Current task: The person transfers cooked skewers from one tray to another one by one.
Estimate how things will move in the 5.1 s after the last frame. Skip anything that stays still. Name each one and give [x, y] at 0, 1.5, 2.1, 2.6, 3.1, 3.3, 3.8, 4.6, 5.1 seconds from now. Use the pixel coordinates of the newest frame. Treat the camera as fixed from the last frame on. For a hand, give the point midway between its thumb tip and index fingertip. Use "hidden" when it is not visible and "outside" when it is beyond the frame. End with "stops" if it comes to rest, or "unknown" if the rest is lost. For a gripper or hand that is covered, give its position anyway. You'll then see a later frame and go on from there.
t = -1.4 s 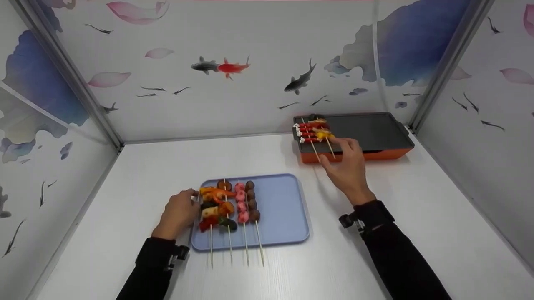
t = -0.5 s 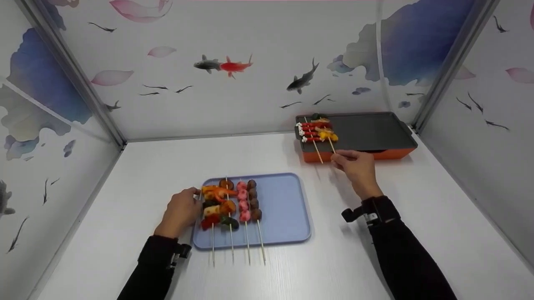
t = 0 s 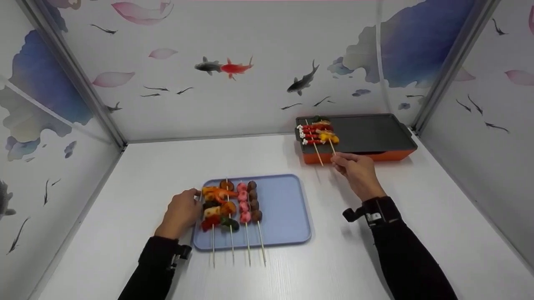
mixed skewer with green, red and yellow pieces: [325, 129] [297, 135] [283, 155] [279, 173] [273, 189] [271, 191] [270, 197] stops
right hand: [338, 157] [313, 175] [306, 199] [302, 216] [297, 229] [295, 232] [289, 239] [291, 239] [295, 225]

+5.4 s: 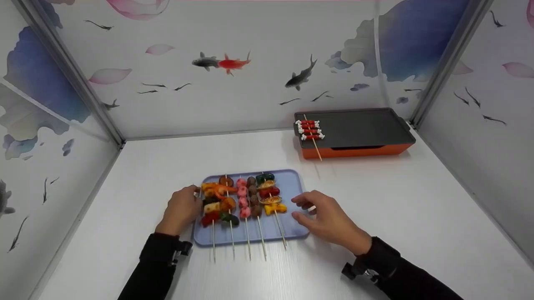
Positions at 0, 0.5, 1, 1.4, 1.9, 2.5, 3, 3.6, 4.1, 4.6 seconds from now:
right hand: [297, 210] [299, 200] [306, 188] [311, 176] [316, 157] [315, 150] [317, 151] [320, 150] [321, 156] [319, 159]

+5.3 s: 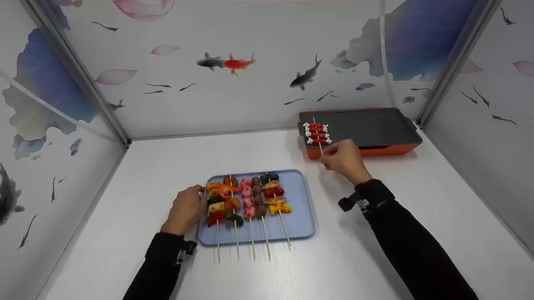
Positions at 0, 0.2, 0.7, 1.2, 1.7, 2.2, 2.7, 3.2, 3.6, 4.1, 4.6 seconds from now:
red and white sausage skewer: [317, 134] [317, 132] [316, 133] [310, 138] [304, 146] [301, 157] [294, 167] [290, 177] [290, 183] [291, 190] [292, 192]
right hand: [325, 159] [326, 158] [324, 160] [320, 166] [315, 176] [314, 189] [308, 200] [304, 209] [303, 216] [303, 223] [303, 224]

